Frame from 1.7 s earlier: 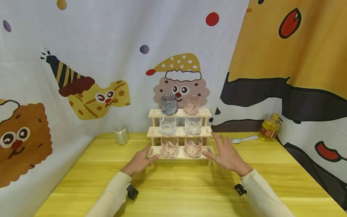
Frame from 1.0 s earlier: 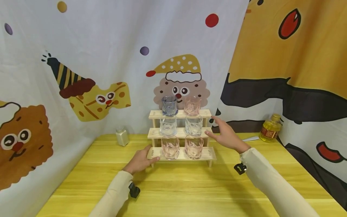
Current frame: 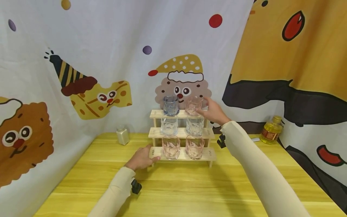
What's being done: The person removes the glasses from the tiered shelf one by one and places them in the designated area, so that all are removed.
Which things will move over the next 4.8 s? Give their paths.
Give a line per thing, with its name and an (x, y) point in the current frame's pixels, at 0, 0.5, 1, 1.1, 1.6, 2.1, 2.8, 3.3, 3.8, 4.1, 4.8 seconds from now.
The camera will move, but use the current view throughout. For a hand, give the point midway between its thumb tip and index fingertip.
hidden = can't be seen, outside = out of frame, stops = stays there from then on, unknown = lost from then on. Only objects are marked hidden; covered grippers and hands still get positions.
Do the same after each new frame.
pink glass tumbler: (194, 106) (193, 106) (193, 106) (193, 106) (193, 106) (198, 103) (214, 105) (228, 113) (231, 118) (230, 122) (227, 131)
right hand: (201, 103) (199, 100) (197, 100) (197, 100) (197, 100) (200, 97) (220, 97) (233, 106) (235, 112) (235, 116) (231, 126)

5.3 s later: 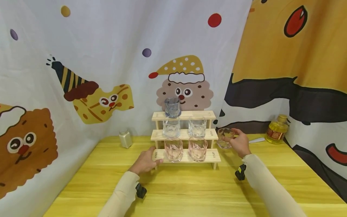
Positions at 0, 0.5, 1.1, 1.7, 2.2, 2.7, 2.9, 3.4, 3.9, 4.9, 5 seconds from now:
right hand: (228, 134) (227, 136) (225, 136) (227, 133) (225, 120) (212, 110) (206, 108) (191, 105) (179, 102) (174, 101) (174, 101)

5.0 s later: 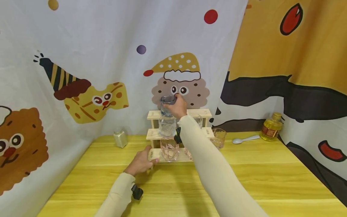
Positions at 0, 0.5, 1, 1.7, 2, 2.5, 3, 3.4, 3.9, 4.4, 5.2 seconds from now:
blue glass tumbler: (168, 106) (169, 105) (177, 96) (206, 102) (215, 106) (227, 116) (236, 127) (239, 135) (240, 143) (240, 145) (234, 140)
right hand: (170, 99) (171, 99) (179, 90) (209, 94) (219, 99) (232, 109) (240, 120) (242, 130) (242, 138) (241, 141) (238, 136)

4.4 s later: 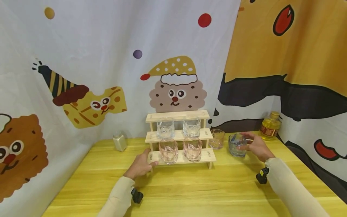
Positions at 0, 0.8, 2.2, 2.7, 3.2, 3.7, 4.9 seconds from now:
blue glass tumbler: (238, 145) (233, 140) stops
right hand: (240, 141) (236, 136) (235, 129) (214, 126) (198, 124) (193, 122) (194, 121)

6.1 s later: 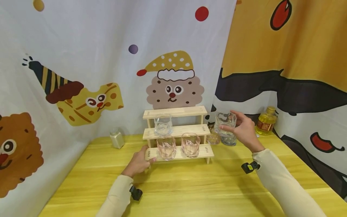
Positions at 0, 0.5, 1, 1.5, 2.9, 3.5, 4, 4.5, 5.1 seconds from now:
clear glass tumbler: (225, 124) (247, 129) (251, 135) (251, 138) (248, 136) stops
right hand: (227, 117) (250, 122) (255, 128) (254, 132) (250, 131) (250, 131) (249, 132) (251, 128) (238, 123)

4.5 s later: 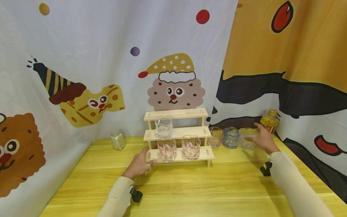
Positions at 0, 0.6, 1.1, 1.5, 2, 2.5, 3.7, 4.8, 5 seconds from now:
clear glass tumbler: (164, 128) (164, 128) (164, 128) (164, 128) (164, 128) (164, 128) (164, 127) (169, 123) (173, 122)
right hand: (252, 130) (239, 125) (219, 129) (204, 130) (188, 129) (176, 124) (165, 121) (171, 117) (174, 115)

